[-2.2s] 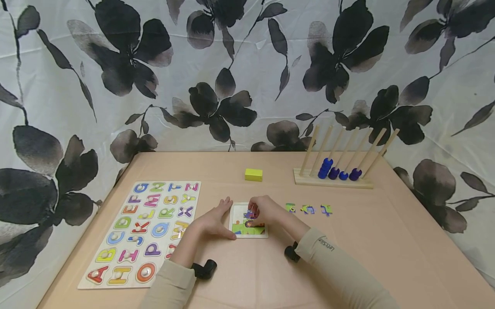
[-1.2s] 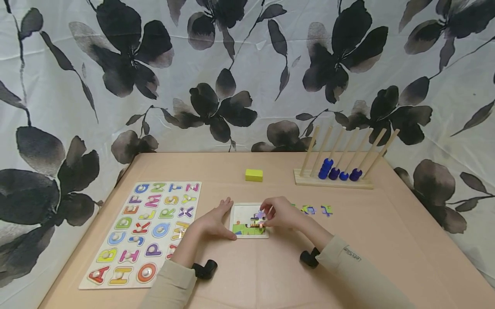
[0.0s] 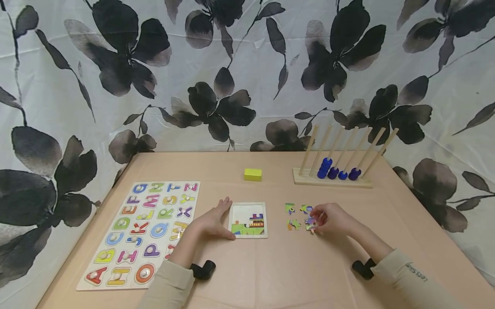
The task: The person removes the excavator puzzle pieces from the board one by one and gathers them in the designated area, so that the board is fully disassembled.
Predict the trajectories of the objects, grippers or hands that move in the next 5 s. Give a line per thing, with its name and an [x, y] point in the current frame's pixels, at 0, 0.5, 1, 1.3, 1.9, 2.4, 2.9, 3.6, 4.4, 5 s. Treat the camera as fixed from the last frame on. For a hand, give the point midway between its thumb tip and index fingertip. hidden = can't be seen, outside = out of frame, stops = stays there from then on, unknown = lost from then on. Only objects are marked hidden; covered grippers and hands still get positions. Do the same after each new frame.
purple and blue jigsaw edge piece: [257, 218] [257, 218] [257, 218] [257, 218] [257, 218] [257, 218] [257, 217] [257, 218] [258, 217] [273, 212]
right hand: [313, 225] [313, 225] [311, 223] [301, 222] [278, 221] [261, 222] [255, 222] [254, 222] [256, 220] [272, 216]

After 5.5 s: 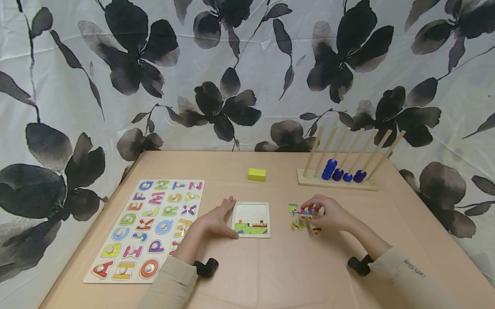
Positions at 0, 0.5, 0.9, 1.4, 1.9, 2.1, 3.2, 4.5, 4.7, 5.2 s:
purple and blue jigsaw edge piece: [305, 215] [328, 221] [331, 225] stops
right hand: [306, 216] [328, 223] [332, 228] [333, 229] [329, 223] [320, 219] [255, 218] [241, 229] stops

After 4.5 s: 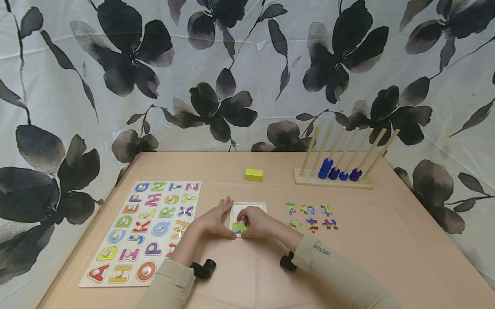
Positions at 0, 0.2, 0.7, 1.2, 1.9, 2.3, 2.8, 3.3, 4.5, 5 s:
green and blue jigsaw corner piece: [239, 228] [239, 228] [239, 228] [239, 228] [243, 229] [257, 230] [285, 236] [295, 244] stops
right hand: [238, 230] [238, 231] [238, 230] [240, 230] [243, 231] [258, 231] [286, 238] [297, 246] [287, 239] [271, 235]

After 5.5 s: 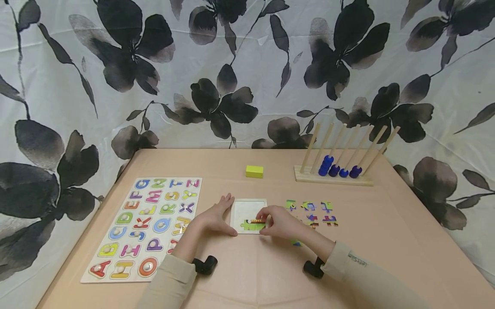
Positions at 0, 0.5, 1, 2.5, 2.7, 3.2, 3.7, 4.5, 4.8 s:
green jigsaw edge piece with tabs: [250, 226] [249, 225] [248, 225] [250, 225] [258, 224] [283, 224] [312, 234] [318, 239] [317, 239]
right hand: [257, 228] [247, 227] [248, 228] [252, 227] [256, 227] [282, 227] [313, 237] stops

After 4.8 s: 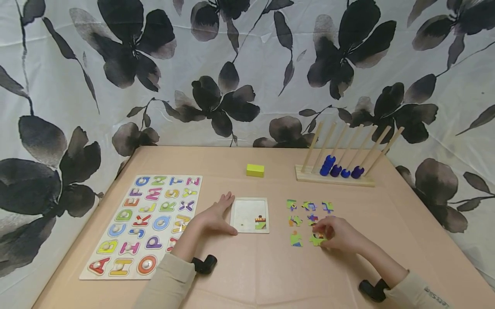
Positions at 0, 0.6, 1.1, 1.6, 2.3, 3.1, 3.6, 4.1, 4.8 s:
green and red jigsaw corner piece: [261, 223] [261, 223] [261, 223] [260, 223] [260, 223] [261, 223] [263, 221] [297, 222] [334, 236]
right hand: [315, 241] [289, 233] [265, 230] [258, 225] [258, 226] [259, 226] [262, 222] [296, 224] [335, 237]

